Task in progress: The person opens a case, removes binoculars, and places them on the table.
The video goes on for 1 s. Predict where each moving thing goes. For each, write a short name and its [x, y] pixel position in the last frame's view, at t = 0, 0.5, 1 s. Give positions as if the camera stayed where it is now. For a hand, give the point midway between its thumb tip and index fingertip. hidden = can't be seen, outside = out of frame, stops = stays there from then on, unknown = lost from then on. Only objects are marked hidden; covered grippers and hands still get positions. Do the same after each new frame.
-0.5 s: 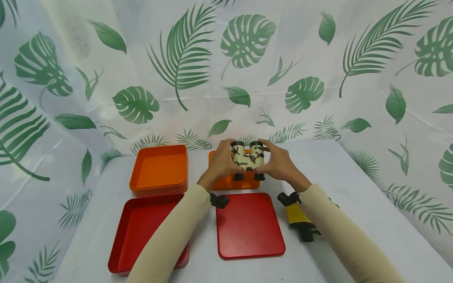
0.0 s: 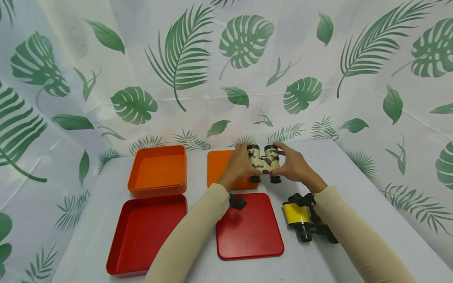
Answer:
camouflage binoculars: [264, 163] [276, 165] [284, 166]
left hand: [264, 157] [275, 158] [283, 159]
right hand: [278, 157] [290, 159] [297, 161]

